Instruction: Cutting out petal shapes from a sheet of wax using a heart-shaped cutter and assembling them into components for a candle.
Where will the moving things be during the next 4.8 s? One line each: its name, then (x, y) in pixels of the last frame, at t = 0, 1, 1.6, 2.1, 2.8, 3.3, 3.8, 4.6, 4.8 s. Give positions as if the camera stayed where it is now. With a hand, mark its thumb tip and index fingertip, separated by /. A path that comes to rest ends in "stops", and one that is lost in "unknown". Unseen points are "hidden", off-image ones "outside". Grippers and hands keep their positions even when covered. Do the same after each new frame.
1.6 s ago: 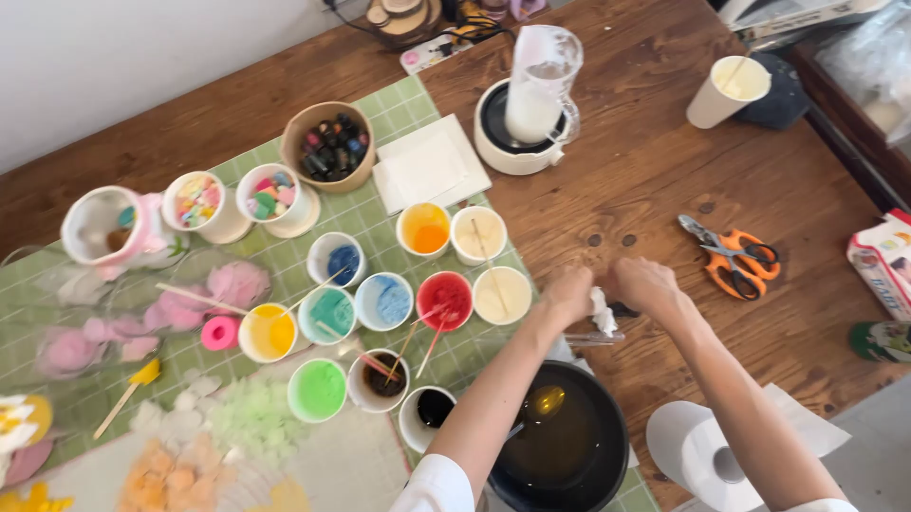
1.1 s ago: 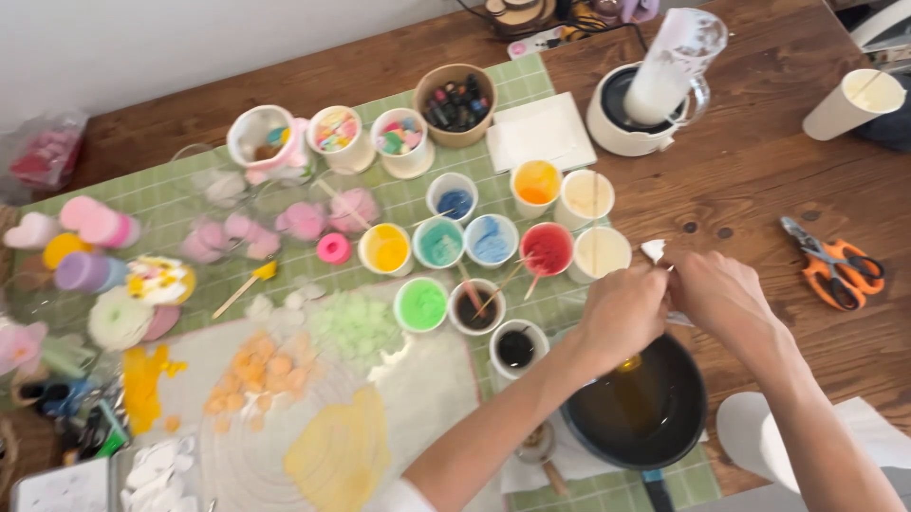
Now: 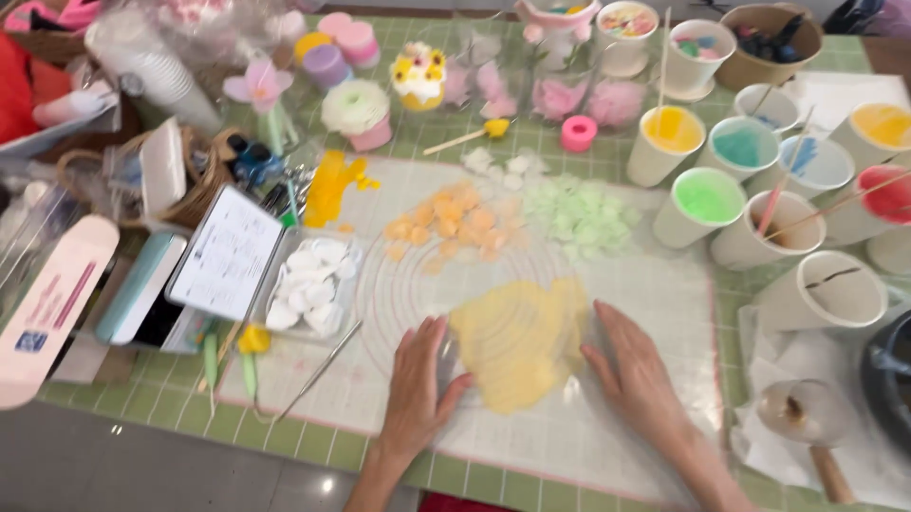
clear plastic film: (515, 348) outside stops
white heart-shaped outline cutter: hidden hidden hidden hidden hidden (236, 276) (421, 395) (443, 361) (446, 363)
left hand: (468, 376)/(440, 322) (449, 342)/(415, 290) (329, 271)/(339, 261) (299, 282)/(296, 260) (279, 288)/(268, 278) (219, 284)/(216, 275) (419, 415)/(423, 404) (157, 416)/(148, 408) (24, 421)/(11, 414)
right hand: (588, 354)/(604, 306) (610, 348)/(607, 327) (599, 358)/(587, 345) (589, 350)/(577, 340) (568, 352)/(553, 343) (546, 337)/(524, 331) (454, 332)/(407, 355) (468, 323)/(416, 334) (476, 327)/(421, 333)

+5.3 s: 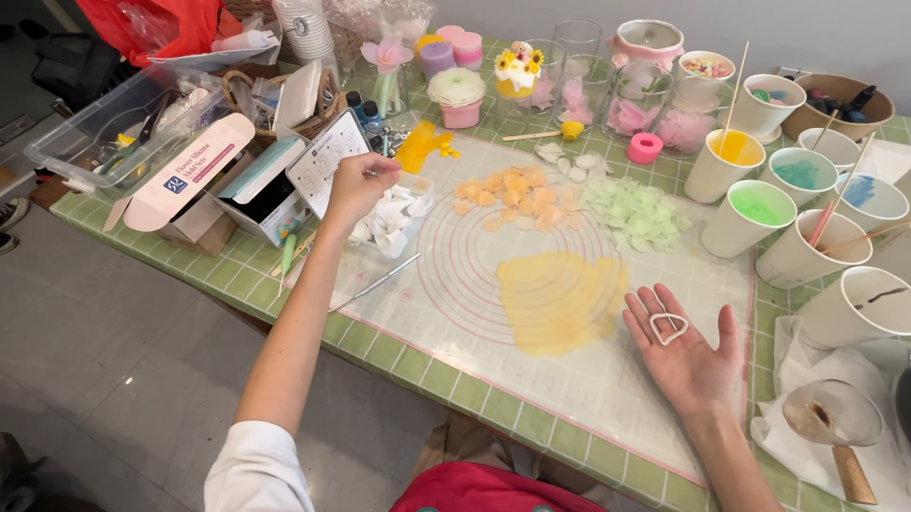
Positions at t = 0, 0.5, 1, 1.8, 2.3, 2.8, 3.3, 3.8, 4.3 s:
white heart-shaped outline cutter: (668, 329) (667, 325) (666, 324) (667, 320) (677, 324) (669, 327) (671, 335) (671, 335) (688, 332)
small white petal outline cutter: hidden hidden hidden (462, 196) (671, 303) (668, 300) (667, 309) (669, 307) (716, 282)
left hand: (396, 174)/(398, 166) (395, 178)/(397, 168) (374, 211)/(375, 204) (464, 191)/(473, 180) (665, 282)/(668, 271) (659, 282)/(665, 274) (653, 289)/(669, 295) (666, 295)/(678, 294) (743, 301)/(736, 297)
right hand: (730, 302)/(658, 289) (730, 300)/(657, 287) (729, 302)/(656, 285) (741, 299)/(658, 277) (743, 304)/(670, 278) (689, 307)/(669, 298) (682, 314)/(674, 314) (678, 317)/(673, 314) (706, 312)/(691, 305)

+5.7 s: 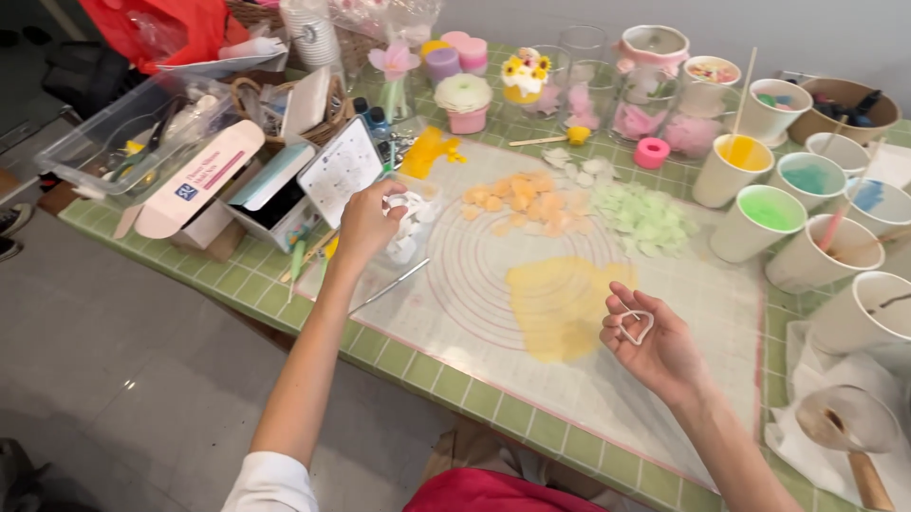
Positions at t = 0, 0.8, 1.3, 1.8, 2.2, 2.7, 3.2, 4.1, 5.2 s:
white heart-shaped outline cutter: (635, 327) (622, 324) (565, 316) (578, 318) (578, 319) (581, 321) (578, 329) (601, 348) (640, 347)
white solid petal mold: hidden (387, 194) (523, 292) (551, 306) (454, 285) (450, 299) stops
white solid petal mold: hidden hidden hidden hidden hidden hidden hidden (469, 323) (507, 325)
left hand: (404, 210)/(404, 191) (393, 201)/(394, 192) (510, 299)/(509, 295) (547, 312)/(540, 293) (447, 295)/(446, 278) (366, 223)/(378, 218) (382, 200)/(381, 191) (461, 309)/(449, 321) (504, 342)/(494, 335)
right hand: (641, 296)/(617, 287) (628, 292)/(605, 285) (603, 286)/(552, 267) (621, 292)/(574, 267) (612, 293)/(574, 274) (614, 297)/(579, 278) (609, 303)/(576, 284) (621, 322)/(596, 302) (657, 325)/(632, 293)

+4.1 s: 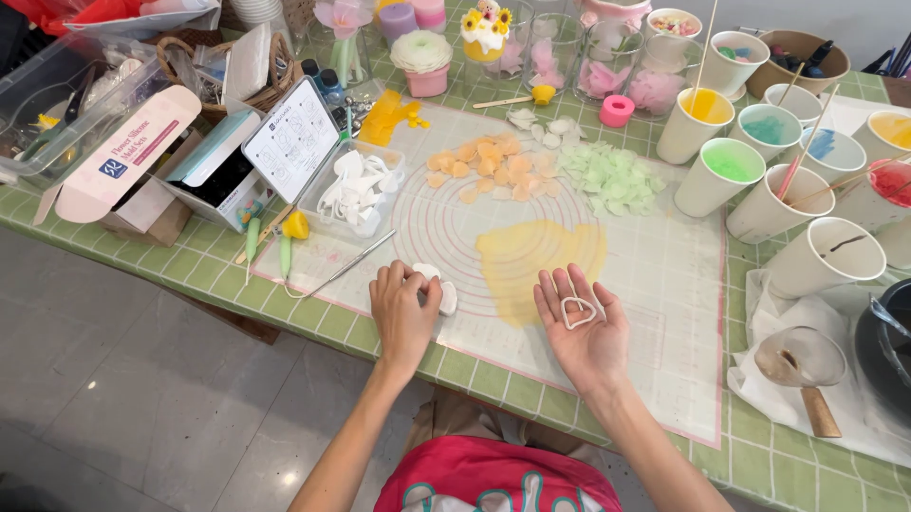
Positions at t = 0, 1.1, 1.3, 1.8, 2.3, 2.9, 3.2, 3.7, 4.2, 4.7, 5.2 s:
white heart-shaped outline cutter: (578, 313) (616, 309) (716, 307) (742, 341) (726, 331) (508, 296) (509, 300) stops
white solid petal mold: (446, 296) (485, 296) (608, 332) (662, 357) stops
left hand: (436, 282)/(425, 295) (483, 313)/(472, 306) (608, 352)/(594, 345) (721, 365)/(710, 330) (744, 366)/(732, 315) (521, 323)/(518, 286) (520, 328)/(520, 290) (510, 314)/(511, 282) (506, 317)/(508, 288) stops
right hand: (597, 286)/(572, 268) (632, 287)/(607, 257) (738, 289)/(730, 256) (793, 326)/(754, 285) (750, 311)/(713, 271) (566, 317)/(558, 292) (540, 324)/(535, 299) (529, 313)/(525, 289) (518, 319)/(522, 289) stops

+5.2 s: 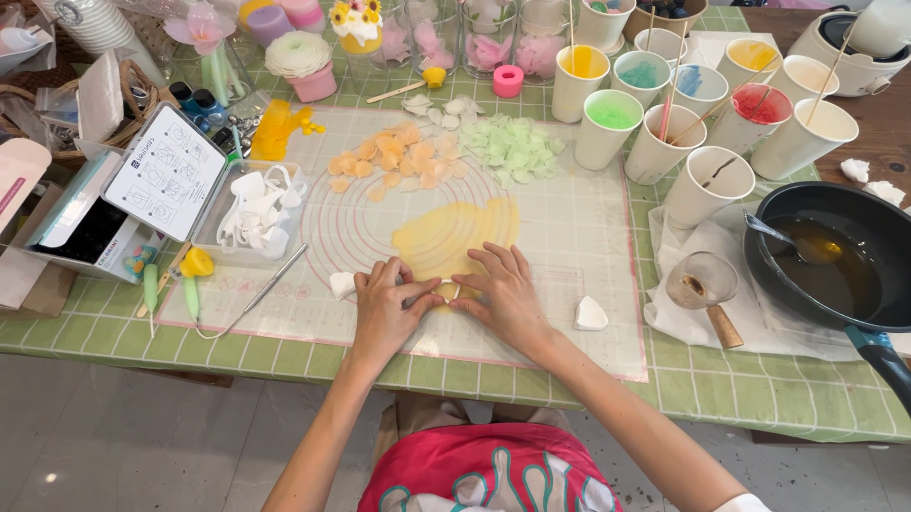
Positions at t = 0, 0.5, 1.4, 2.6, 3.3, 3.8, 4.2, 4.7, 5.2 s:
white heart-shaped outline cutter: (447, 292) (448, 292) (447, 292) (447, 289) (447, 289) (447, 288) (444, 287) (409, 258) (427, 268)
left hand: (444, 302)/(438, 282) (444, 300)/(438, 285) (443, 302)/(438, 287) (451, 307)/(452, 276) (447, 307)/(451, 284) (447, 307)/(450, 278) (447, 304)/(449, 277) (415, 276)/(417, 248) (428, 281)/(429, 250)
right hand: (455, 307)/(456, 281) (454, 310)/(457, 286) (454, 310)/(457, 287) (477, 327)/(481, 274) (476, 327)/(493, 255) stops

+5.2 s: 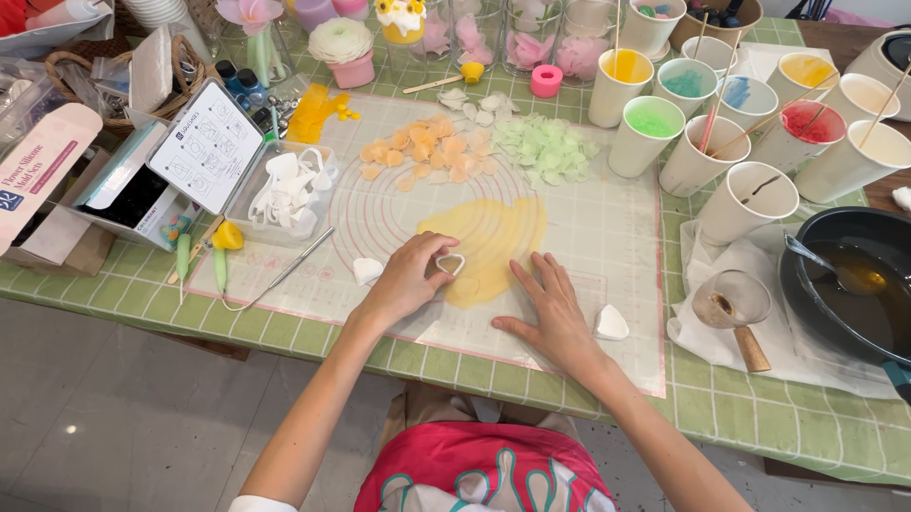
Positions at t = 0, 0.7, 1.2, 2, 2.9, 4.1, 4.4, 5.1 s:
white heart-shaped outline cutter: (450, 265) (445, 266) (450, 268) (450, 269) (452, 264) (454, 257) (454, 242) (498, 258)
left hand: (450, 278)/(454, 246) (449, 276)/(448, 250) (452, 280)/(447, 256) (451, 283)/(445, 255) (451, 277)/(450, 259) (456, 267)/(449, 255) (456, 246)/(451, 236) (492, 252)/(499, 238)
right hand: (495, 326)/(515, 262) (471, 293)/(461, 257) (483, 286)/(461, 263) (477, 277)/(457, 272) (483, 314)/(494, 303) (474, 341)/(505, 336) (475, 340)/(504, 335) (496, 278)/(501, 232)

